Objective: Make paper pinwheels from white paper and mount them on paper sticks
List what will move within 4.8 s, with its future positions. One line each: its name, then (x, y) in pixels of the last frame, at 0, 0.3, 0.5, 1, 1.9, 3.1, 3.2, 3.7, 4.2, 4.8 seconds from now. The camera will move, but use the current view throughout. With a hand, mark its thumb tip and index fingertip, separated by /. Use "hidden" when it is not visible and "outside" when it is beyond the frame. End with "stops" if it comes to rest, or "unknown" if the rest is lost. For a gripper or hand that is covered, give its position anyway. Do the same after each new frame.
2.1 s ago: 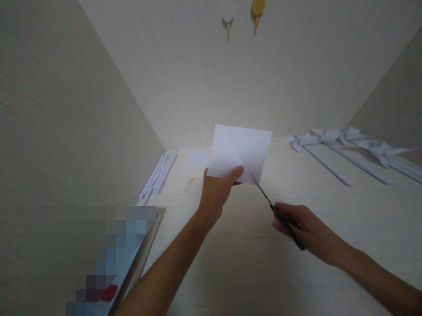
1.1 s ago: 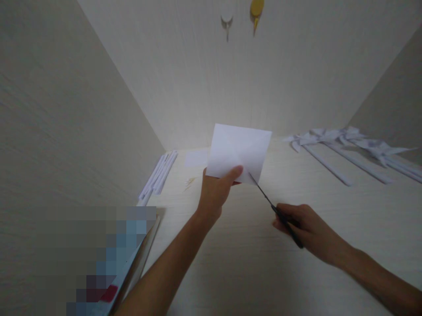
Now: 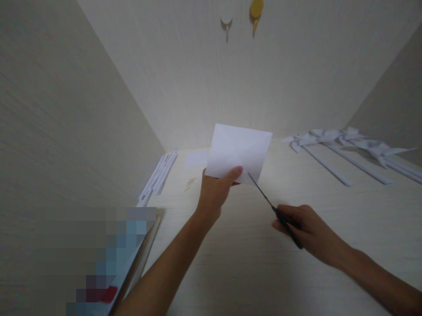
creased white paper square: (239, 154) (241, 155) (244, 156) (247, 158) (245, 158) (252, 162) (253, 163) (252, 163) (252, 163) (237, 182)
black-handled scissors: (276, 212) (277, 211) (277, 211) (278, 212) (277, 211) (278, 210) (279, 211) (279, 210) (278, 209) (273, 220)
left hand: (243, 167)/(235, 157) (246, 168)/(239, 160) (248, 170)/(243, 166) (250, 172)/(246, 170) (250, 173)/(246, 169) (256, 177)/(252, 173) (257, 178)/(253, 173) (257, 177)/(253, 172) (258, 177)/(253, 173) (231, 177)/(232, 176)
right hand: (269, 223)/(287, 233) (268, 223)/(286, 233) (269, 224)/(287, 232) (269, 222)/(288, 232) (269, 222)/(286, 233) (269, 223)/(287, 232) (270, 222)/(287, 232) (269, 221)/(286, 232) (270, 220)/(285, 231) (268, 234)/(285, 242)

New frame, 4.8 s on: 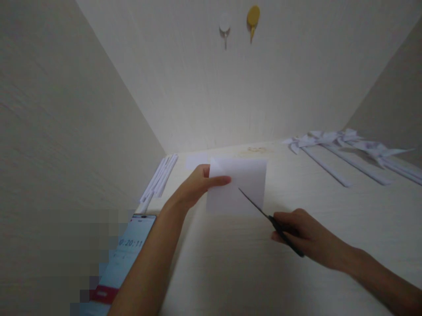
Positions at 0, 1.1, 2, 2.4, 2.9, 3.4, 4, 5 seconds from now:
creased white paper square: (237, 184) (226, 156) (239, 162) (232, 157) (229, 154) (228, 154) (234, 156) (235, 156)
black-handled scissors: (273, 221) (272, 218) (277, 209) (274, 216) (274, 211) (275, 215) stops
left hand: (231, 179)/(232, 178) (226, 161)/(219, 155) (239, 171)/(236, 169) (234, 166)/(231, 166) (233, 165)/(224, 156) (232, 164)/(222, 154) (235, 166)/(230, 159) (237, 167)/(231, 159)
right hand: (268, 235)/(285, 243) (263, 228)/(277, 233) (267, 219)/(279, 228) (264, 226)/(279, 235) (266, 219)/(279, 231) (267, 221)/(279, 234) (266, 227)/(278, 236) (266, 226)/(279, 236)

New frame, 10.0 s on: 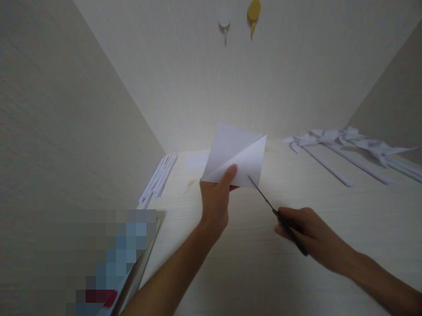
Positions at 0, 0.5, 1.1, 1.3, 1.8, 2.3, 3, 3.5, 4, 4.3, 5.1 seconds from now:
creased white paper square: (235, 155) (235, 155) (235, 155) (235, 156) (237, 157) (242, 160) (241, 160) (241, 160) (246, 163) stops
left hand: (236, 167)/(232, 159) (237, 166)/(231, 159) (236, 166)/(231, 158) (236, 167)/(231, 159) (237, 168)/(233, 160) (242, 170)/(238, 162) (241, 171)/(236, 161) (241, 170)/(236, 161) (246, 173)/(242, 164) stops

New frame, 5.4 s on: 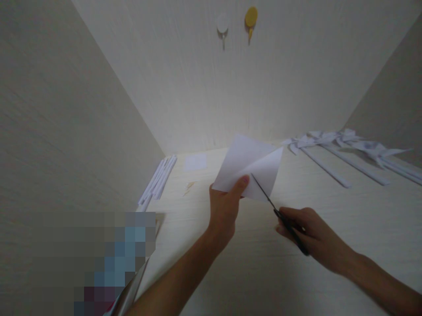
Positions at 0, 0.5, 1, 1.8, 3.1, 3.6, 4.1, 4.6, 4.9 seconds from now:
creased white paper square: (248, 167) (249, 168) (250, 168) (250, 165) (237, 161) (243, 164) (235, 158) stops
left hand: (247, 176)/(245, 173) (250, 178)/(247, 175) (249, 178)/(246, 174) (243, 178)/(241, 175) (237, 168)/(229, 168) (248, 175)/(243, 177) (240, 170)/(235, 165) (239, 168)/(235, 162) (242, 170)/(238, 166)
right hand: (271, 228)/(288, 237) (271, 228)/(288, 238) (272, 228)/(289, 237) (274, 221)/(288, 233) (266, 229)/(277, 235) (271, 218)/(284, 231) (270, 226)/(281, 239) (267, 230)/(281, 241) (266, 228)/(281, 239)

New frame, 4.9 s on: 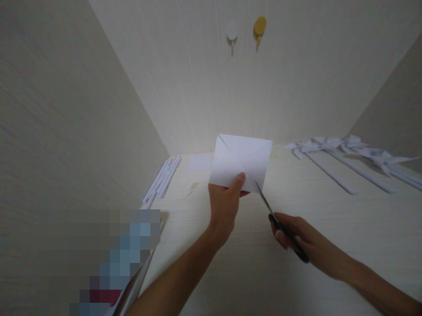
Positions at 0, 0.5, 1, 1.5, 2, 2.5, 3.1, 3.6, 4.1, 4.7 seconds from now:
creased white paper square: (241, 163) (241, 164) (242, 164) (242, 163) (242, 163) (242, 163) (242, 163) (241, 163) (245, 162) (253, 169)
left hand: (246, 173)/(242, 168) (248, 174)/(242, 167) (248, 175)/(242, 167) (248, 175)/(242, 167) (249, 175)/(242, 167) (248, 175)/(242, 168) (248, 175)/(242, 167) (247, 175)/(242, 167) (249, 174)/(244, 169) (257, 179)/(253, 178)

